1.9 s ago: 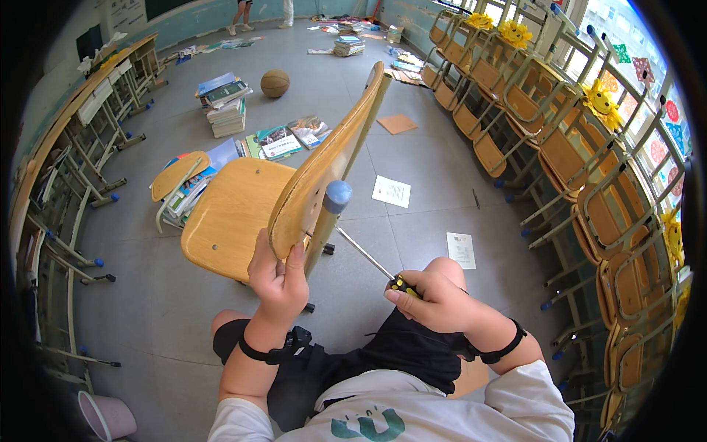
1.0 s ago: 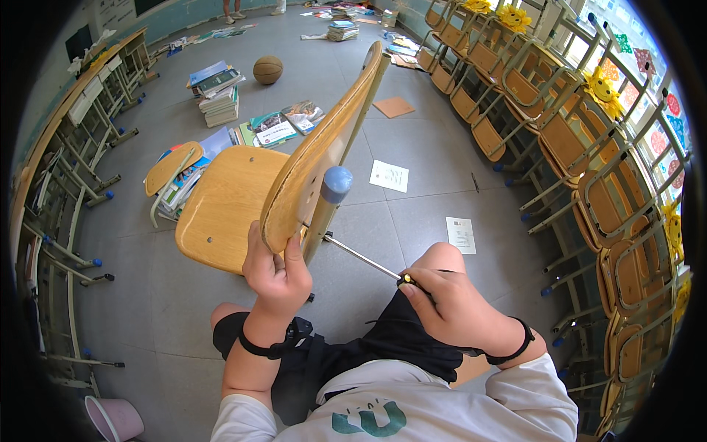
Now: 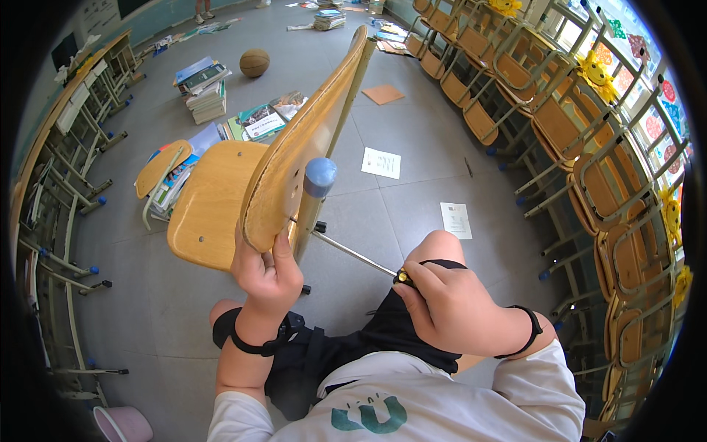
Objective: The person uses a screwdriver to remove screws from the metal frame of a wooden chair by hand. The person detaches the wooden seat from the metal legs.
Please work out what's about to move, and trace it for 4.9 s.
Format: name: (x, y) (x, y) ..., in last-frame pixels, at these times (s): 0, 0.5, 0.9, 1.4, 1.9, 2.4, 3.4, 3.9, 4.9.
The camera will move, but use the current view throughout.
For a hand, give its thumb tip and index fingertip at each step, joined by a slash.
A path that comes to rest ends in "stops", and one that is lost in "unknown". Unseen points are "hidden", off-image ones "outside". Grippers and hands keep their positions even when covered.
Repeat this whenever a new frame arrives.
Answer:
yellow and black screwdriver: (398, 275) (398, 276) (395, 279) (389, 271) (389, 286) (394, 274) (398, 270) (393, 265) (376, 217)
left hand: (279, 232)/(272, 214) (281, 232)/(275, 214) (275, 230)/(272, 212) (280, 228)/(273, 210) (287, 227)/(281, 217) (288, 227)/(282, 217) (282, 226)/(276, 217) (260, 219)/(254, 202) (231, 224)/(251, 182)
right hand: (401, 289)/(414, 288) (405, 285)/(418, 273) (409, 281)/(417, 274) (396, 275)/(386, 284) (387, 290)/(389, 310) (402, 292)/(404, 284) (417, 277)/(417, 268) (404, 279)/(409, 263) (328, 247)/(343, 236)

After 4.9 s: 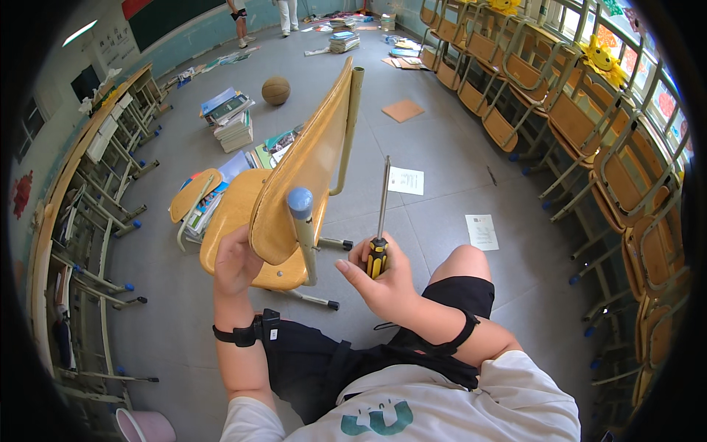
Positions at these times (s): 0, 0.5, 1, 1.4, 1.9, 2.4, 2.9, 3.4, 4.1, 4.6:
wooden chair with metal frame: (285, 204) (290, 205) (281, 213) (281, 213) (281, 213) (281, 213) (280, 192) (241, 232) (231, 248) (234, 238)
yellow and black screwdriver: (380, 235) (348, 240) (387, 213) (331, 210) (270, 206) (356, 241) (419, 185) (401, 196) (379, 238) (382, 221)
long dark screw: (316, 250) (323, 252) (361, 227) hidden hidden hidden hidden (255, 256) hidden hidden
small metal nut: hidden hidden (241, 219) (253, 233) (263, 243) (232, 252) hidden hidden hidden hidden
left hand: (248, 244)/(265, 210) (301, 225)/(300, 192) (230, 225)/(231, 212) (259, 244)/(256, 239) (261, 241)/(257, 239) (235, 293)/(194, 257) (291, 255)/(213, 264) (203, 295)/(149, 291) (164, 310)/(122, 333) (165, 260)/(118, 237)
right hand: (337, 264)/(351, 254) (326, 254)/(331, 252) (366, 224)/(367, 228) (305, 230)/(309, 236) (283, 222)/(283, 221) (364, 251)/(368, 259) (416, 194)/(408, 192) (408, 211)/(416, 200) (391, 257)/(395, 238) (394, 239)/(396, 220)

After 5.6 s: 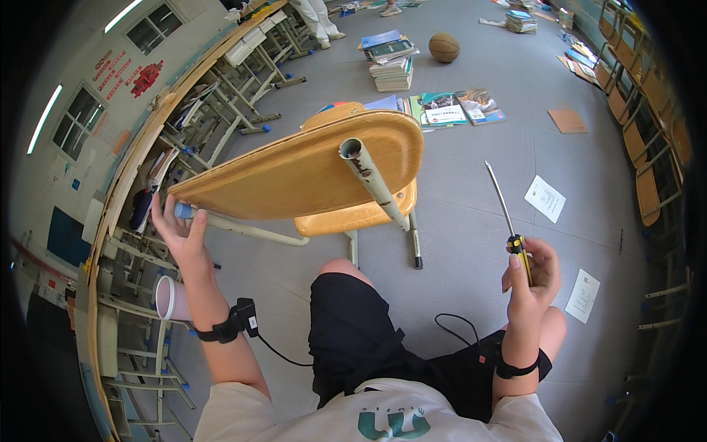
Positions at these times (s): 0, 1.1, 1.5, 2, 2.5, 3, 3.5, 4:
wooden chair with metal frame: (331, 188) (405, 187) (405, 187) (405, 187) (405, 187) (405, 187) (412, 179) (408, 188)
yellow and black screwdriver: (513, 234) (552, 252) (504, 242) (484, 262) (454, 307) (527, 254) (472, 229) (484, 242)
long dark screw: hidden hidden (409, 202) (418, 251) (427, 332) (475, 278) (438, 243) (447, 255)
left hand: (208, 209)/(171, 186) (390, 232)/(381, 207) (410, 207)/(412, 189) (406, 263)/(407, 265) (419, 330)/(423, 330) (401, 267)/(356, 192) (432, 244)/(432, 221) (438, 259)/(440, 237)
right hand: (516, 260)/(528, 242) (538, 270)/(537, 256) (487, 257)/(486, 249) (461, 284)/(466, 274) (424, 334)/(431, 323) (470, 279)/(483, 271) (438, 254)/(443, 243) (450, 276)/(458, 255)

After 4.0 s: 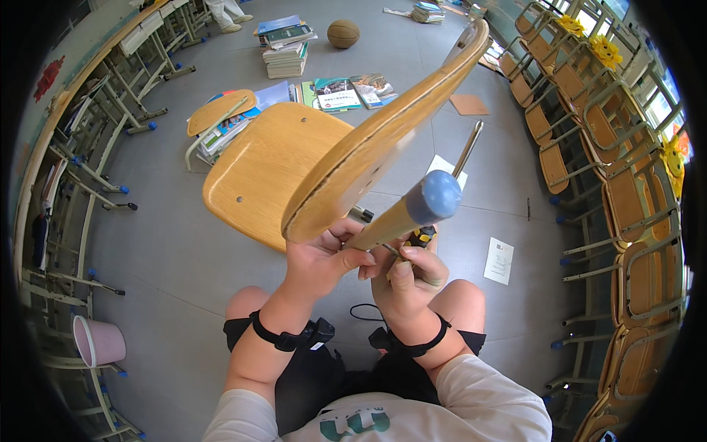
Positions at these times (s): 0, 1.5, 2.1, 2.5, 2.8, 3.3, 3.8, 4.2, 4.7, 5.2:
wooden chair with metal frame: (326, 177) (326, 164) (331, 169) (330, 189) (329, 186) (321, 164) (334, 141) (340, 166) (322, 175) (323, 177)
yellow and black screwdriver: (425, 229) (401, 224) (403, 217) (412, 220) (422, 222) (391, 304) (416, 260) (436, 220) (414, 219) (394, 244)
long dark screw: (391, 250) (369, 244) (369, 231) (380, 235) (384, 235) hidden hidden hidden (358, 224) (349, 223)
small metal nut: hidden hidden hidden hidden (366, 191) (384, 231) (376, 245) hidden hidden hidden
left hand: (369, 253)/(365, 227) (296, 189)/(313, 171) (324, 194)/(331, 166) (342, 196)/(350, 187) (349, 191)/(359, 182) (371, 232)/(375, 215) (364, 265)/(372, 243) (328, 238)/(335, 197) (319, 229)/(337, 202) (308, 241)/(334, 206)
right hand: (392, 270)/(400, 247) (370, 255)/(370, 247) (369, 242)/(366, 236) (384, 240)/(380, 235) (396, 237)/(391, 233) (410, 270)/(416, 257) (382, 282)/(404, 261) (383, 263)/(388, 251) (380, 248)/(380, 238) (363, 246)/(369, 228)

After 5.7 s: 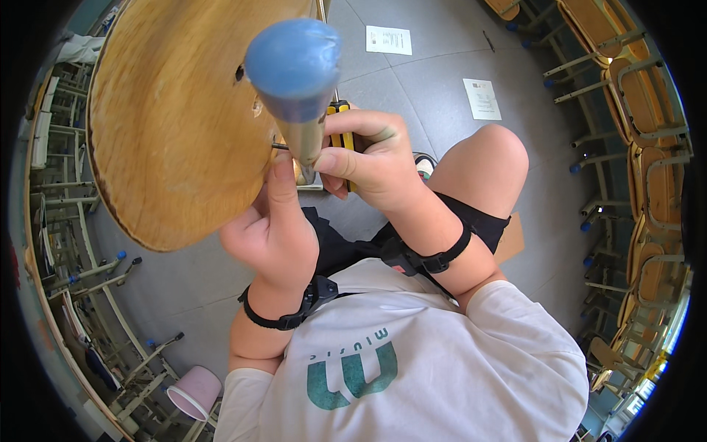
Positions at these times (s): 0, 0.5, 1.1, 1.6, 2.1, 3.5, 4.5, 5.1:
wooden chair with metal frame: (204, 133) (204, 133) (199, 145) (193, 153) (191, 155) (258, 113) (225, 113) (294, 93)
yellow and black screwdriver: (337, 108) (343, 141) (352, 155) (373, 19) (378, 32) hidden (346, 95) (319, 92)
long dark screw: (281, 146) (283, 143) (289, 154) (293, 155) (293, 159) hidden hidden hidden
left hand: (278, 166)/(264, 139) (271, 150)/(245, 122) (280, 164)/(266, 146) (285, 170)/(277, 147) (284, 171)/(273, 148) (348, 170)/(280, 131) (321, 196)/(259, 140) (359, 170)/(283, 130)
right hand: (309, 162)/(301, 140) (315, 158)/(300, 139) (314, 168)/(299, 152) (323, 164)/(305, 145) (321, 168)/(303, 148) (327, 151)/(316, 149) (384, 149)/(361, 141) (348, 152)/(332, 150)

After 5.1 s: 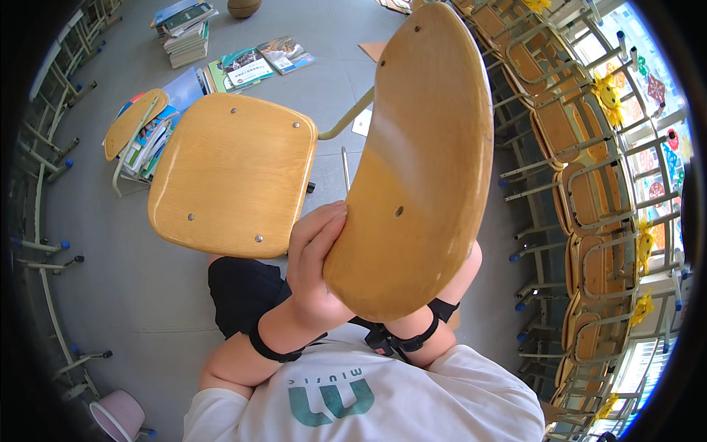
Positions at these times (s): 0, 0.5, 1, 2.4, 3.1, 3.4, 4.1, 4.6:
wooden chair with metal frame: (342, 182) (313, 169) (310, 149) (265, 128) (266, 134) (266, 129) (252, 124) (263, 125)
yellow and black screwdriver: (347, 180) (340, 225) (345, 208) (444, 192) (372, 156) (375, 159) (360, 144) (336, 151)
long dark screw: hidden hidden hidden (298, 147) (307, 147) (305, 147) (297, 156) (294, 165)
left hand: (374, 252)/(336, 213) (351, 241)/(328, 219) (333, 238)/(300, 205) (314, 178)/(293, 144) (295, 157)/(293, 138) (291, 157)/(290, 140) (266, 156)/(269, 139) (275, 182)/(276, 168)
right hand: (362, 235)/(345, 230) (329, 237)/(310, 238) (330, 225)/(316, 219) (444, 190)/(428, 184) (321, 167)/(328, 153) (328, 165)/(333, 156) (324, 163)/(325, 153) (312, 178)/(301, 171)

